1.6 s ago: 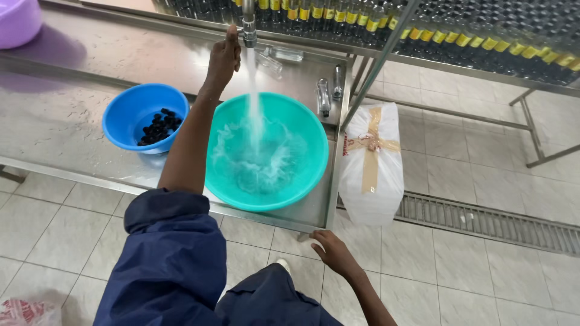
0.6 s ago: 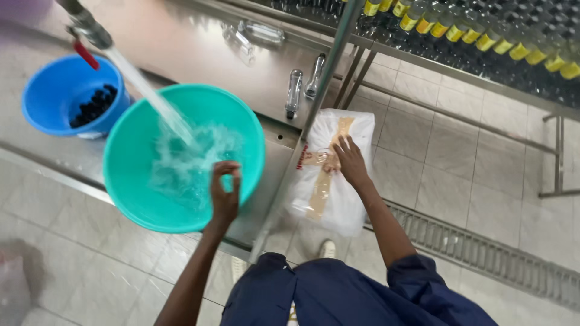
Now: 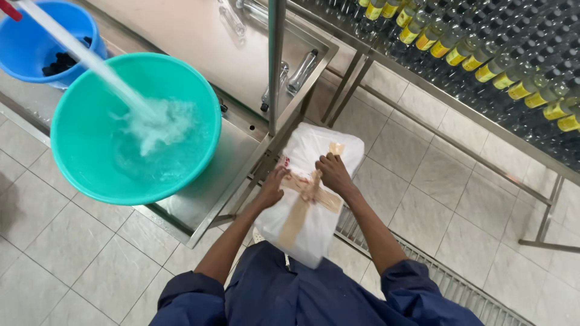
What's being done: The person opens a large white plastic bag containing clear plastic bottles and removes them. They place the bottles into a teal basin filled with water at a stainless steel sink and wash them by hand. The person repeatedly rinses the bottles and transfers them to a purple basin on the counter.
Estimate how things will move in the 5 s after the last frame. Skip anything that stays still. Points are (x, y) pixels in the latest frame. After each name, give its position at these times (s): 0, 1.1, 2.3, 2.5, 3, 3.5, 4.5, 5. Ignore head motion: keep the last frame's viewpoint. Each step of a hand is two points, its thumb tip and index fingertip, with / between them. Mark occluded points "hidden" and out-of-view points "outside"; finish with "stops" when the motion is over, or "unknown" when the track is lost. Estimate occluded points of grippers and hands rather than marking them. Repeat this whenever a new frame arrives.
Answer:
large white plastic bag: (308, 192) (326, 197) (306, 190) (305, 191) (305, 184) (301, 185) (312, 182) (316, 183)
left hand: (288, 192)/(298, 168) (317, 195)/(327, 191) (299, 196)/(298, 188) (298, 194)/(293, 189) (296, 180)/(293, 169) (281, 166)/(286, 163) (313, 208)/(323, 193) (321, 201)/(329, 193)
right hand: (323, 175)/(315, 172) (324, 205)/(322, 200) (296, 202)/(300, 190) (297, 203)/(303, 186) (325, 200)/(323, 196) (298, 169)/(301, 164) (319, 209)/(324, 199) (325, 202)/(326, 204)

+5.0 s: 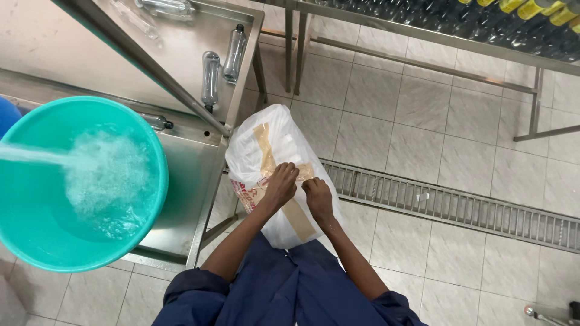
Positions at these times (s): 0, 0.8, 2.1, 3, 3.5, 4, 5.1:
large white plastic bag: (279, 177) (279, 177) (271, 178) (279, 178) (275, 178) (278, 173) (294, 176)
left hand: (297, 185)/(302, 175) (300, 187)/(298, 175) (294, 201)/(298, 197) (282, 209)/(302, 193) (280, 206)/(291, 202) (263, 189)/(271, 190) (321, 211)/(318, 208)
right hand: (300, 186)/(303, 187) (300, 196)/(310, 188) (309, 219)/(312, 220) (283, 209)/(295, 201) (312, 209)/(313, 197) (324, 210)/(332, 199) (335, 205)/(331, 197)

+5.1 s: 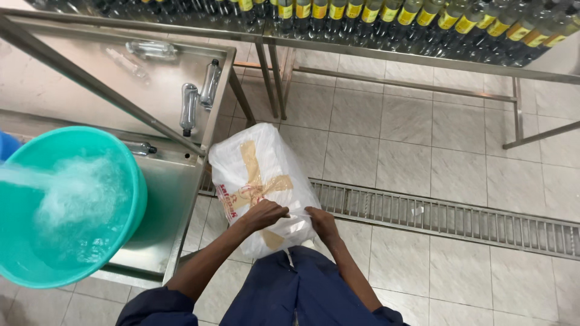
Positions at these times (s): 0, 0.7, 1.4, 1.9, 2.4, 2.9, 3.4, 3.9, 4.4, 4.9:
large white plastic bag: (263, 188) (262, 197) (258, 197) (262, 200) (263, 192) (260, 204) (260, 203) (258, 206) (248, 206) (253, 205)
left hand: (290, 220)/(288, 218) (231, 188)/(240, 196) (290, 182)/(287, 179) (262, 171)/(262, 177) (201, 178)/(202, 191) (180, 235)/(187, 230) (204, 201)/(196, 191) (236, 164)/(233, 176) (188, 203)/(193, 215) (198, 203)/(211, 210)
right hand: (304, 214)/(300, 206) (339, 201)/(341, 209) (286, 179)/(287, 178) (305, 172)/(304, 172) (323, 162)/(321, 161) (321, 168)/(319, 168) (260, 164)/(263, 156) (230, 140)/(231, 144) (242, 117)/(245, 118) (240, 155)/(245, 143)

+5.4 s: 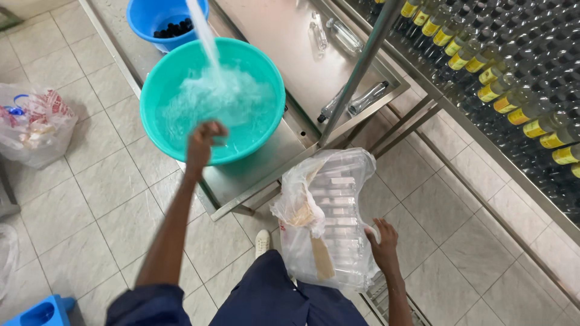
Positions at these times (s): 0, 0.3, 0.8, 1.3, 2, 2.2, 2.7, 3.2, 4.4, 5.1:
large white plastic bag: (326, 219) (329, 219) (324, 216) (326, 215) (333, 205) (333, 210) stops
bunch of clear plastic bottles: hidden hidden hidden hidden hidden hidden (347, 223) (345, 218) (373, 251) (243, 111)
left hand: (220, 134)/(221, 130) outside outside outside unknown
right hand: (365, 234)/(373, 220) (367, 241)/(374, 233) (354, 255)/(363, 248) (363, 260)/(371, 256) (366, 264)/(375, 260) (369, 272)/(368, 263) (345, 242)/(360, 257) (343, 252)/(365, 241) (387, 288)/(393, 238) (257, 119)/(281, 104)

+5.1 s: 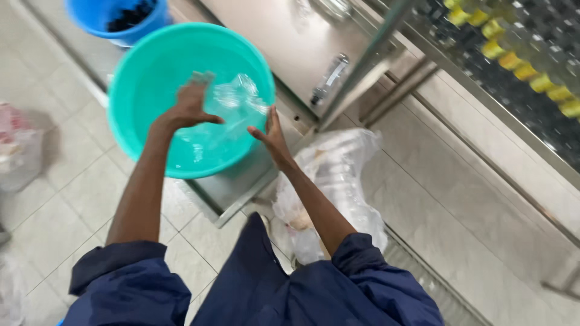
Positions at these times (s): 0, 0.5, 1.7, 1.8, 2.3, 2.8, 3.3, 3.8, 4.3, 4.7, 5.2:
bunch of clear plastic bottles: (227, 110) (192, 89) stops
bunch of clear plastic bottles: hidden hidden (354, 236) (351, 241) (354, 239) (396, 215) (223, 112) (219, 123) stops
left hand: (237, 127)/(224, 67) (363, 233)/(370, 222) (346, 250)/(351, 229) (347, 253)/(354, 233) (345, 259)/(356, 227) (374, 249)/(400, 183) (245, 107)/(214, 56) (261, 161)/(260, 146) (372, 202)/(364, 176) (336, 218)/(330, 176) (327, 215)/(330, 181)
right hand: (247, 127)/(270, 101) (373, 259)/(377, 247) (355, 264)/(372, 240) (346, 266)/(364, 237) (349, 271)/(364, 242) (390, 264)/(411, 190) (254, 109)/(282, 90) (295, 178)/(296, 162) (353, 224)/(362, 223) (332, 220)/(340, 211) (362, 223)/(357, 204)

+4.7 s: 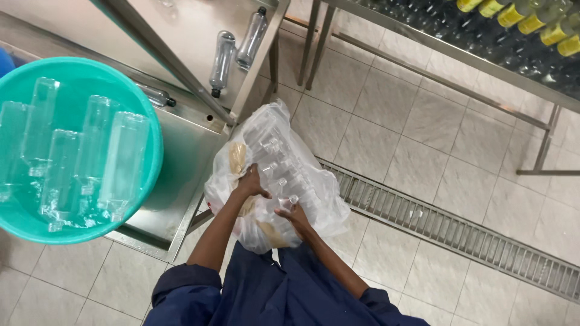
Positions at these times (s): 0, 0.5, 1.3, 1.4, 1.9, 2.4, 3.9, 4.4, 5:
large white plastic bag: (275, 179) (275, 179) (275, 179) (275, 179) (275, 179) (275, 179) (260, 188) (255, 186) (255, 186)
bunch of clear plastic bottles: (276, 188) (277, 189) (209, 191) (142, 176) (48, 163) (56, 165) stops
bunch of clear plastic bottles: hidden hidden hidden hidden hidden hidden (269, 160) (261, 163) (309, 208)
left hand: (279, 204)/(260, 163) (271, 204)/(263, 168) (178, 203)/(139, 177) (108, 204)/(49, 184) (39, 209)/outside (126, 210)/(118, 201) (278, 204)/(273, 177) (266, 204)/(261, 176) (299, 265)/(296, 231)
right hand: (269, 210)/(280, 196) (296, 203)/(290, 183) (247, 268)/(209, 211) (196, 249)/(135, 218) (108, 211)/(6, 187) (291, 175)/(290, 170) (240, 144)/(252, 123) (253, 152)/(265, 143) (349, 184)/(350, 182)

